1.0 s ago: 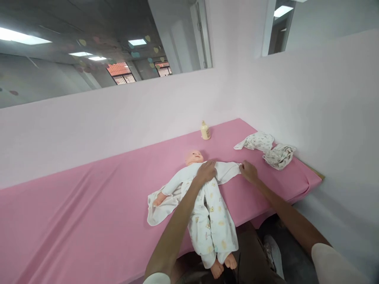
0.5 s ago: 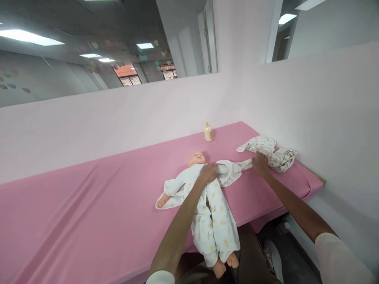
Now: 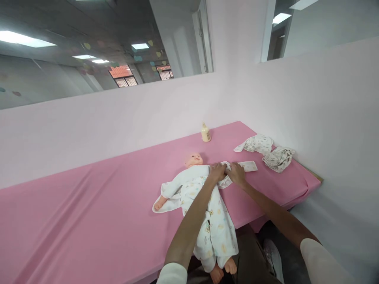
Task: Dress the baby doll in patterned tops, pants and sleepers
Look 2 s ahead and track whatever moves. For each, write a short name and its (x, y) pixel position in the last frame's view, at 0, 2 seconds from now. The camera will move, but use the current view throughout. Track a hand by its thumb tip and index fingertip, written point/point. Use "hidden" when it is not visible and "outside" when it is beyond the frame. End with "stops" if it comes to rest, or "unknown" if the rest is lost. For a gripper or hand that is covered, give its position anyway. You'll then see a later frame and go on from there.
left hand: (225, 173)/(226, 168) (184, 184)/(188, 184)
right hand: (228, 170)/(229, 169) (205, 169)/(199, 177)

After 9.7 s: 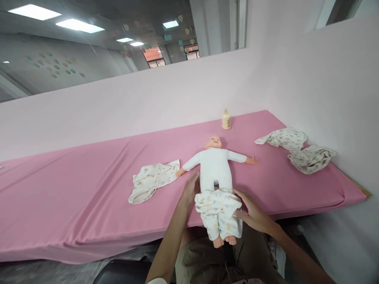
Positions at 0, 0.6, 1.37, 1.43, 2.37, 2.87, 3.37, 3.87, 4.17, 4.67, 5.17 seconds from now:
patterned baby pants: (219, 211) (222, 218) (229, 240) (229, 242) (213, 219) (216, 183) (210, 222) (206, 212) (207, 184) (211, 168) (234, 171)
left hand: (200, 174)/(204, 172) (223, 247)/(206, 207) (219, 243)/(212, 227) (221, 245)/(214, 228) (167, 215)/(193, 195) (199, 191)/(187, 187) (199, 205)/(175, 186) (169, 193)/(168, 190) (174, 143)/(164, 158) (210, 127)/(215, 117) (223, 197)/(216, 163)
right hand: (237, 212)/(233, 190) (234, 241)/(231, 201) (231, 243)/(234, 227) (231, 243)/(235, 230) unknown

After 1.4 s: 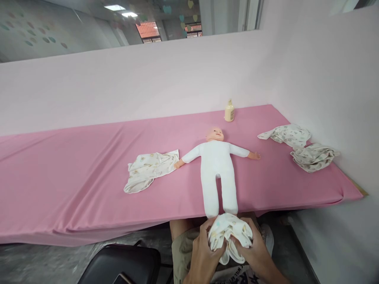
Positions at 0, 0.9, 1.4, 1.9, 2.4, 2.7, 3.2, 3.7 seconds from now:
patterned baby pants: (230, 235) (234, 223) (239, 182) (235, 229) (229, 217) (229, 183) (241, 166) (256, 168)
left hand: (222, 238)/(214, 221) (181, 219)/(206, 192) (226, 193)/(207, 186) (221, 208)/(191, 184) (184, 192)/(180, 188) (193, 131)/(177, 149) (252, 111)/(252, 99) (238, 196)/(226, 156)

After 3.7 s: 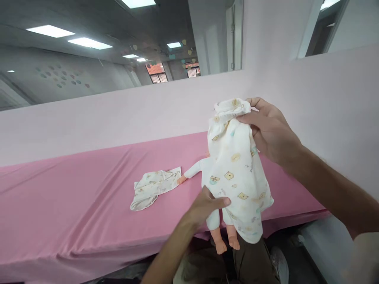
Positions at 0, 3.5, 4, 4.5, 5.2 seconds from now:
cream patterned baby top: (154, 186) hidden hidden (139, 179) (139, 179)
patterned baby pants: (237, 170) (159, 216) (163, 211) stops
white patterned wrap top: (278, 147) (278, 147) (278, 147) (278, 147) (253, 132)
right hand: (236, 118)/(239, 111) (169, 210)/(163, 206) (283, 168)/(281, 162) (292, 167)/(292, 165) (265, 115)/(262, 115)

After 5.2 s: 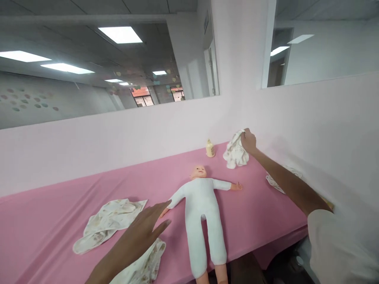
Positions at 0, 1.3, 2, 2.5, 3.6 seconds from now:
white patterned wrap top: (236, 151) (190, 191) (208, 250) (203, 258) (172, 202)
left hand: (170, 220)/(172, 201) (117, 215)/(116, 212) (187, 230)/(188, 221) (162, 250)/(159, 259) (153, 189)/(155, 185)
right hand: (244, 134)/(242, 135) (245, 163)/(247, 170) (231, 219)/(227, 217) (235, 213)/(239, 216) (188, 171)/(186, 167)

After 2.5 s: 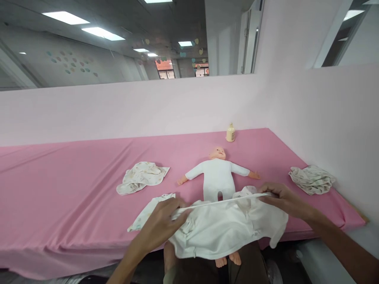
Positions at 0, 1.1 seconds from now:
white patterned wrap top: (224, 226) (189, 173)
left hand: (187, 209)/(183, 215) (173, 158)/(175, 156)
right hand: (258, 197)/(259, 200) (207, 149)/(205, 145)

